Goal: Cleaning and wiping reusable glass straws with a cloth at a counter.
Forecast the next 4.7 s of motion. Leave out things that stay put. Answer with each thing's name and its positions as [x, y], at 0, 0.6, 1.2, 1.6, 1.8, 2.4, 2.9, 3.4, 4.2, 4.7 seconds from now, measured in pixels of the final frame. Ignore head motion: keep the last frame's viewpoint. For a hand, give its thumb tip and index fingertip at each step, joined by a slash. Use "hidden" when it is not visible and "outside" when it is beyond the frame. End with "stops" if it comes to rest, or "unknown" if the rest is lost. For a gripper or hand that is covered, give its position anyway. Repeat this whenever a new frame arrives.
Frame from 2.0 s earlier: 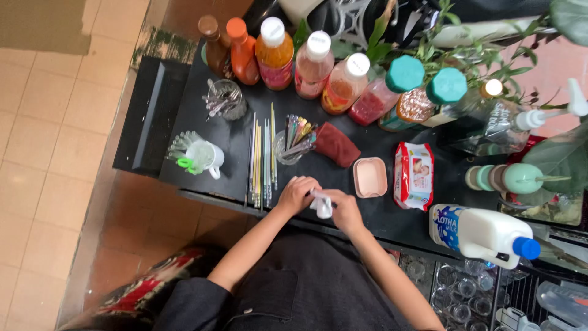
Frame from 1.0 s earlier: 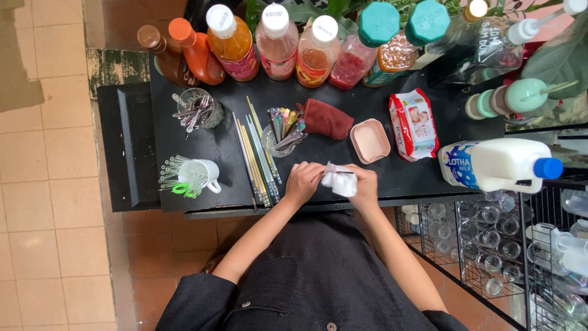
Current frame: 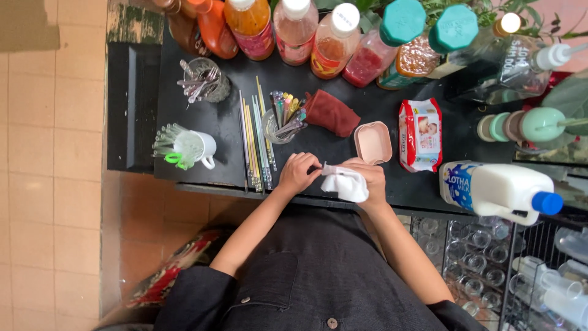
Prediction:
white wet wipe: [346, 184] [350, 180] [339, 185] [329, 169] [345, 182] [338, 184] [332, 180] [334, 174] [340, 185] [340, 172]
black chopstick: [329, 170] [326, 171] [325, 165] [321, 160] [328, 166] [322, 168] [318, 167] [324, 164] [323, 169] [325, 164]
right hand: [335, 183]/[335, 169] [343, 171]/[342, 163] [329, 185]/[328, 167] [328, 173]/[323, 163] [335, 177]/[338, 162] [329, 181]/[330, 167] [326, 179]/[322, 165] [331, 176]/[326, 163] [330, 183]/[335, 167] [335, 172]/[334, 160]

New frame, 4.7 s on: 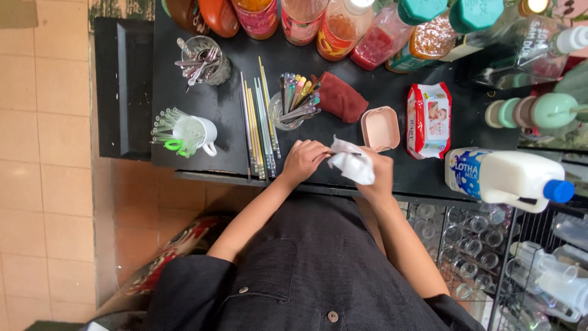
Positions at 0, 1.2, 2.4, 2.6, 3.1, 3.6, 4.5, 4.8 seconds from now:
white wet wipe: [352, 163] [351, 163] [382, 147] [415, 129] [372, 138] [350, 147] [368, 161] [367, 161]
black chopstick: [334, 154] [335, 154] [356, 156] [315, 181] [243, 132] [253, 123] stops
left hand: [328, 155]/[327, 152] [325, 159]/[327, 155] [328, 174]/[330, 167] [298, 186]/[299, 181] [250, 169]/[246, 168] outside [327, 124]/[310, 118] [311, 114]/[307, 112]
right hand: [347, 162]/[346, 150] [350, 164]/[348, 151] [374, 147]/[368, 138] [411, 128]/[417, 109] [361, 137]/[360, 122] [340, 148]/[339, 135] [360, 164]/[359, 155] [357, 166]/[356, 151]

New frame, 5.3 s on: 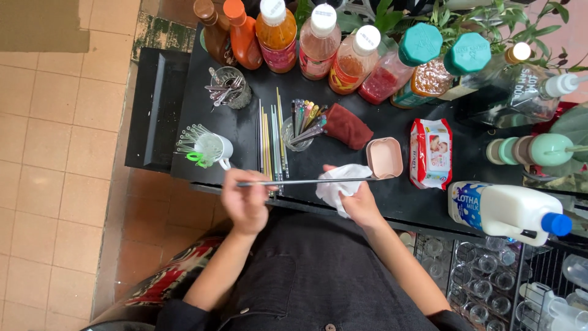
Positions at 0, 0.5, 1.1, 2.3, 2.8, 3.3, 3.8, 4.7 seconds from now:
white wet wipe: [340, 185] [375, 185] [357, 191] [356, 203] [368, 206] [377, 194] [365, 199] [366, 200]
black chopstick: [305, 181] [342, 187] [347, 183] [344, 189] [349, 184] [352, 179] [345, 182] [350, 187]
left hand: [259, 182]/[255, 180] [330, 191]/[329, 187] [341, 183]/[344, 179] [341, 186]/[335, 182] [341, 179]/[343, 175] [341, 179]/[347, 169] [336, 182]/[343, 177] [342, 183]/[344, 180]
right hand: [331, 187]/[327, 169] [362, 182]/[360, 175] [356, 189]/[351, 179] [348, 198]/[347, 187] [354, 200]/[351, 192] [364, 189]/[361, 179] [351, 191]/[351, 184] [354, 193]/[352, 190]

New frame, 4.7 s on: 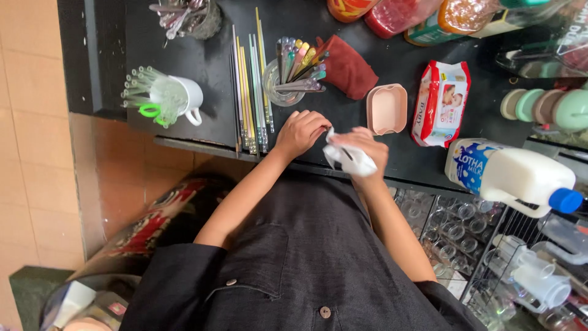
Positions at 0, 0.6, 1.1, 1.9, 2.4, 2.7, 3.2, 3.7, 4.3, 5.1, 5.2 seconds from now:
white wet wipe: [349, 158] [339, 150] [348, 158] [326, 133] [335, 136] [366, 147] [330, 144] [318, 130] [391, 133] [379, 138] [379, 144]
black chopstick: [333, 138] [326, 135] [325, 132] [314, 121] [323, 124] [333, 127] [316, 128] [310, 119] [264, 134] [265, 88] [265, 88]
left hand: [324, 129]/[326, 126] [322, 130]/[324, 127] [320, 129]/[322, 124] [314, 128]/[316, 121] [318, 127]/[320, 122] [321, 128]/[324, 123] [307, 130]/[310, 125] [305, 128]/[314, 116] [271, 143]/[271, 137] [301, 112]/[293, 103] [324, 99]/[318, 86]
right hand: [335, 149]/[334, 146] [329, 145]/[328, 138] [336, 145]/[335, 137] [324, 132]/[317, 120] [330, 132]/[323, 121] [349, 132]/[345, 123] [324, 135]/[320, 125] [316, 125]/[310, 116] [373, 123]/[378, 115] [359, 138]/[364, 122] [360, 143]/[365, 126]

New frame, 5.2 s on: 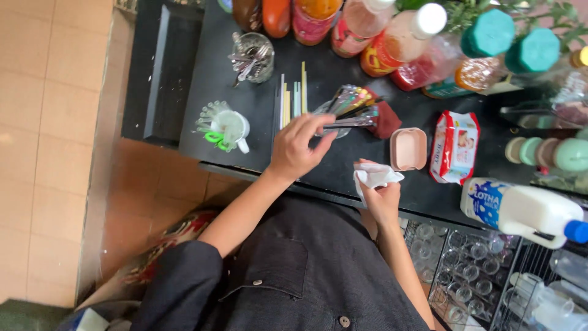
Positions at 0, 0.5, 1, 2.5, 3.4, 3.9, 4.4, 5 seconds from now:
white wet wipe: [375, 177] [383, 180] [373, 177] [423, 202] [370, 180] [368, 180] [391, 187] [407, 194]
mint green chopstick: hidden [337, 106] [352, 179] [384, 175] [357, 169] [358, 171] [367, 167] [367, 169]
left hand: [335, 133]/[331, 123] [345, 105]/[340, 101] [313, 207]/[297, 200] [364, 169]/[364, 165] [353, 165]/[358, 162] [352, 168]/[352, 164] [357, 165]/[361, 160] [355, 168]/[352, 164]
right hand: [359, 176]/[362, 162] [368, 182]/[368, 168] [365, 187]/[356, 169] [404, 190]/[407, 179] [367, 178]/[364, 167] [365, 177]/[362, 166] [376, 183]/[375, 172] [382, 180]/[384, 170]

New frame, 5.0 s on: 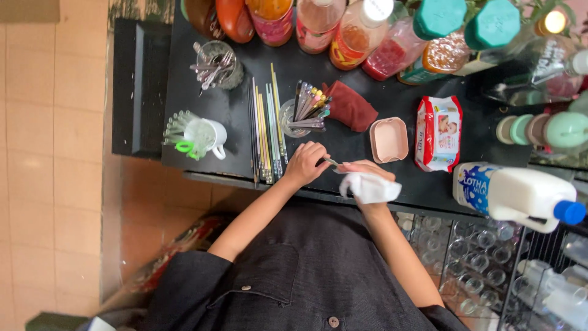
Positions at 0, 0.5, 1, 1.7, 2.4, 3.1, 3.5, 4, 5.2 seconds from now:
white wet wipe: [369, 188] [353, 194] [355, 173] [376, 179] [350, 173] [358, 172] [375, 183] [379, 164] [395, 147]
mint green chopstick: [334, 164] [330, 164] [331, 160] [342, 162] [335, 164] [344, 158] [347, 164] [354, 157] [239, 137]
left hand: [329, 163]/[325, 159] [324, 163]/[327, 159] [328, 162]/[327, 158] [335, 165]/[329, 160] [325, 166]/[329, 162] [336, 161]/[341, 156] [337, 163]/[342, 159] [334, 164]/[333, 160] [252, 183]/[251, 176]
right hand: [343, 174]/[344, 164] [333, 178]/[338, 166] [345, 168]/[336, 155] [349, 168]/[353, 159] [342, 165]/[343, 155] [352, 170]/[348, 154] [361, 176]/[360, 158] [370, 157]/[364, 148] [387, 137]/[384, 127]

